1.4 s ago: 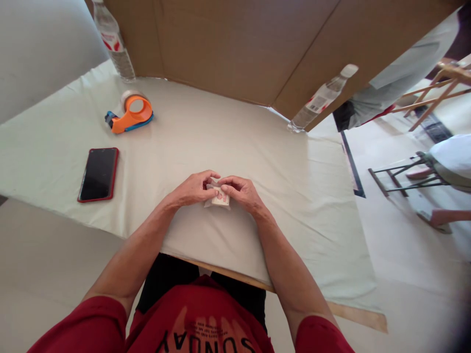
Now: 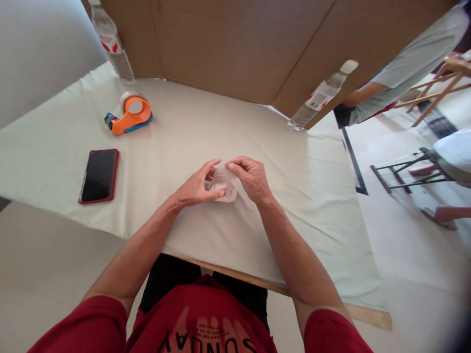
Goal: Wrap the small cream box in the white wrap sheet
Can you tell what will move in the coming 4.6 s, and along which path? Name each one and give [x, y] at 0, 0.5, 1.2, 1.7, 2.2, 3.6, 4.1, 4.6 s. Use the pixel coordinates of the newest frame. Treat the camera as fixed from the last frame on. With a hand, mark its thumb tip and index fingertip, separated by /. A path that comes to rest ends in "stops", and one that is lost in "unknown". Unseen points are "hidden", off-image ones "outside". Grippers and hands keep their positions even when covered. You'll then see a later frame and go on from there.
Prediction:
small cream box: [224, 192] [223, 196] [223, 196] [223, 193] [224, 184] [223, 187] [266, 167] [268, 169]
white bubble wrap sheet: [223, 184] [222, 185] [230, 181] [225, 181] [226, 174] [223, 186] stops
left hand: [223, 193]/[221, 162] [218, 185]/[220, 175] [212, 176]/[215, 169] [218, 186]/[212, 187] [201, 168]/[198, 172] [208, 186]/[213, 163] [219, 195]/[220, 174] [218, 196]/[220, 175]
right hand: [229, 165]/[228, 169] [239, 147]/[238, 148] [246, 168]/[240, 175] [238, 170]/[232, 176] [259, 168]/[259, 164] [227, 197]/[224, 177] [262, 169]/[269, 162] [240, 178]/[236, 169]

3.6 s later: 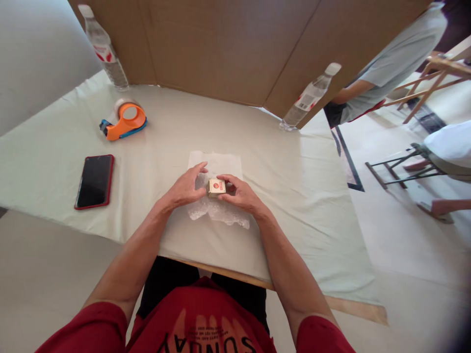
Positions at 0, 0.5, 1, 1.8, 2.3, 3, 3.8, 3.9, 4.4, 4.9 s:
small cream box: [216, 187] [258, 166] [260, 169] [260, 169] [260, 169] [260, 169] [260, 169] [258, 170] [252, 169] [223, 180]
left hand: [202, 187]/[207, 164] [213, 196]/[214, 175] [213, 197]/[214, 176] [214, 205]/[212, 175] [213, 199]/[212, 179] [210, 198]/[212, 181] [210, 198]/[212, 181] [210, 198]/[211, 181] [210, 199]/[212, 181] [211, 198]/[212, 171]
right hand: [220, 197]/[217, 178] [255, 169]/[261, 162] [233, 178]/[229, 170] [222, 190]/[219, 177] [233, 180]/[231, 174] [238, 178]/[235, 171] [248, 172]/[245, 168] [252, 170]/[255, 162] [250, 173]/[257, 159] [221, 187]/[223, 168]

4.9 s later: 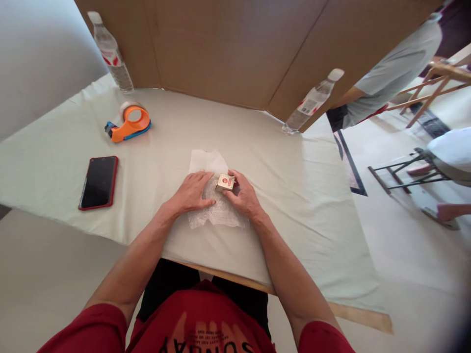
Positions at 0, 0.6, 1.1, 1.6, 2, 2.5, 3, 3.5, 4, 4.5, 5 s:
small cream box: [225, 183] [216, 189] [229, 181] [222, 184] stops
right hand: [224, 190]/[226, 171] [218, 196]/[215, 180] [226, 186]/[229, 173] [222, 192]/[221, 175] stops

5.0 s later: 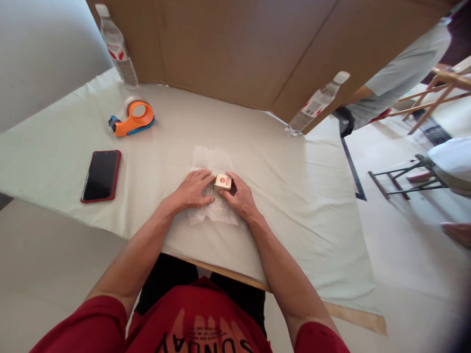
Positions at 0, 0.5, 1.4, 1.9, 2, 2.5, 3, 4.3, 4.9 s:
white bubble wrap sheet: [217, 187] [217, 187] [217, 187] [217, 187] [217, 187] [217, 187] [218, 186] [222, 174] [221, 174]
left hand: [211, 197]/[217, 180] [211, 198]/[216, 181] [208, 197]/[216, 177] [207, 198]/[215, 177] [207, 198]/[215, 177] [206, 193]/[218, 175] [213, 192]/[219, 175] [214, 184]/[212, 184] [218, 183]/[213, 184]
right hand: [220, 190]/[223, 173] [220, 191]/[223, 175] [222, 193]/[221, 175] [222, 193]/[220, 176] [222, 194]/[219, 176] [231, 191]/[229, 173] [226, 211]/[220, 212] [225, 182]/[229, 185] [218, 188]/[215, 189]

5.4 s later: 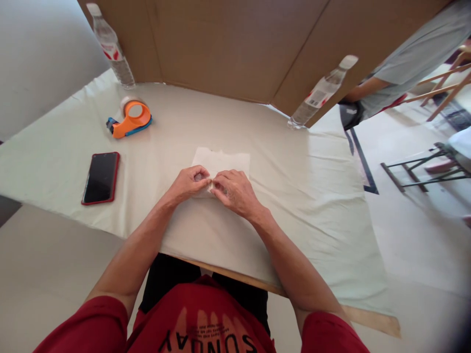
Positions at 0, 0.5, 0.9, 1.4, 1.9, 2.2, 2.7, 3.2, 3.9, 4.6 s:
left hand: [211, 180]/[208, 180] [206, 177]/[202, 173] [202, 177]/[202, 175] [199, 177]/[194, 168] [193, 178]/[189, 178] [192, 178]/[191, 182] [189, 178]/[189, 183] [201, 171]/[197, 175] [197, 168]/[191, 159] [201, 172]/[201, 169]

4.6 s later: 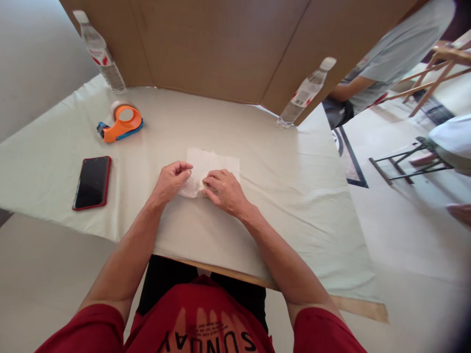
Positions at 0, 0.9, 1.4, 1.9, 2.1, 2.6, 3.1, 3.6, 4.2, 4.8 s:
white bubble wrap sheet: [210, 174] [213, 173] [214, 173] [214, 173] [215, 172] [218, 172] [217, 171] [216, 173] [217, 175] [219, 176]
left hand: [192, 173]/[193, 169] [199, 179]/[190, 182] [202, 176]/[193, 181] [202, 175]/[194, 181] [204, 176]/[197, 181] [203, 180]/[204, 183] [202, 184]/[206, 186] [204, 185]/[208, 185] [205, 188]/[212, 187] [208, 191]/[212, 186]
right hand: [203, 189]/[202, 186] [203, 190]/[202, 187] [203, 189]/[203, 189] [204, 189]/[204, 188] [205, 189]/[204, 189] [210, 189]/[205, 186] [210, 186]/[207, 180] [211, 185]/[206, 181] [216, 173]/[209, 172] [233, 174]/[229, 170]

